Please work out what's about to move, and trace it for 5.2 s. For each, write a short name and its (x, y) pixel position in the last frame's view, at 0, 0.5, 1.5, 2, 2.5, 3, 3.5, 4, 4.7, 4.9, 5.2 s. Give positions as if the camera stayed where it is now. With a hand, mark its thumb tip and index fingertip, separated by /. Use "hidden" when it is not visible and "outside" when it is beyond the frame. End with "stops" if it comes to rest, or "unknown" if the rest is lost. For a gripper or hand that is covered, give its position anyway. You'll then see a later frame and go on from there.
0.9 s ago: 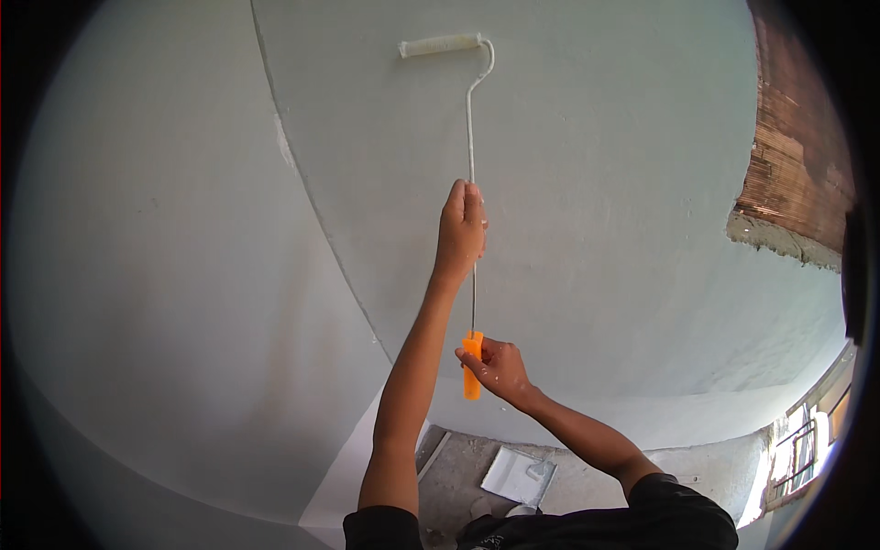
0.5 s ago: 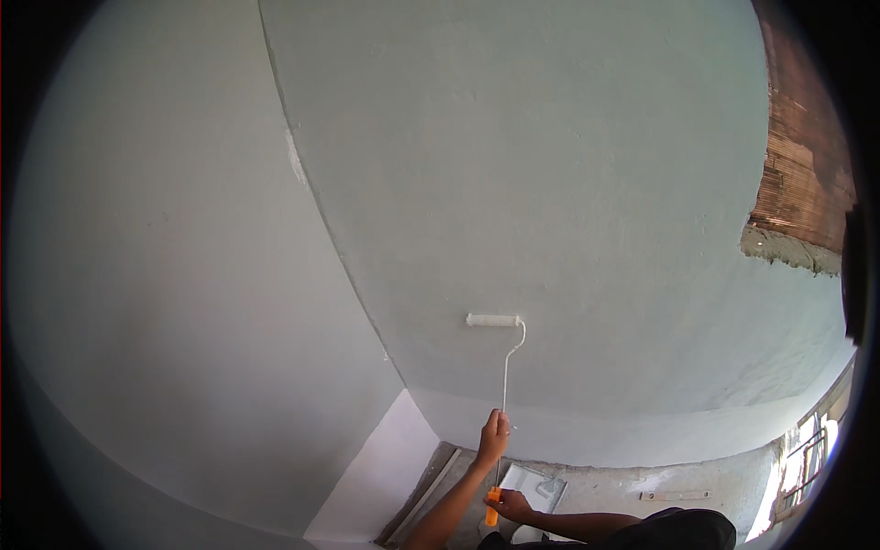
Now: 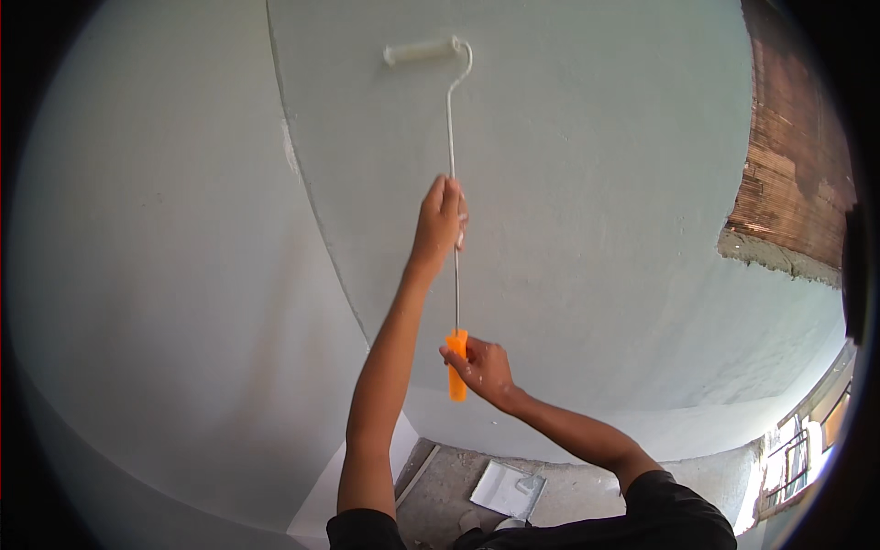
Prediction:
paint roller with orange handle: (452, 170) (446, 113) (411, 146) (444, 336) (454, 414) (447, 336) (453, 439) (475, 331) (498, 444) (498, 445) (485, 399)
left hand: (452, 181)/(457, 206) (452, 120)/(461, 141) (410, 161)/(418, 180) (441, 344)/(445, 353) (451, 417)/(451, 423) (441, 342)/(442, 352) (450, 443)/(451, 451) (479, 339)/(483, 355) (497, 448)/(498, 459) (498, 449)/(499, 460) (489, 403)/(491, 416)
right hand: (442, 352)/(453, 357) (439, 310)/(445, 320) (396, 323)/(413, 329) (426, 447)/(440, 451) (431, 499)/(440, 502) (420, 428)/(434, 432) (426, 529)/(435, 538) (457, 460)/(468, 463) (473, 539)/(484, 544) (474, 542)/(481, 549) (471, 506)/(482, 510)

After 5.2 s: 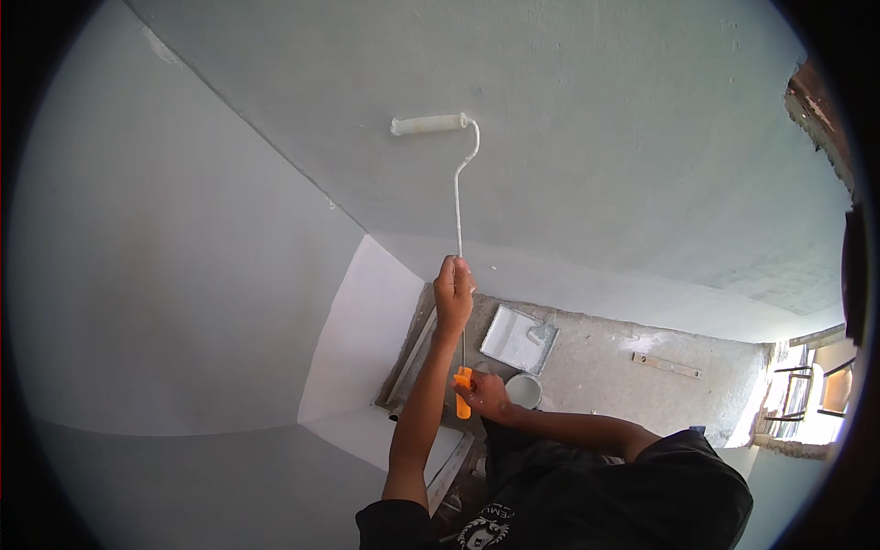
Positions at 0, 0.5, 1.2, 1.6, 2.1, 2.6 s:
paint roller with orange handle: (461, 252) (482, 309) (460, 298) (460, 296) (459, 316) (472, 301)
left hand: (459, 260)/(466, 275) (481, 311)/(483, 323) (460, 303)/(462, 321) (457, 299)/(458, 317) (475, 278)/(476, 291) (486, 267)/(486, 279)
right hand: (453, 385)/(468, 387) (457, 416)/(471, 422) (418, 442)/(432, 453) (404, 445)/(418, 460) (410, 395)/(402, 410) (428, 369)/(410, 383)

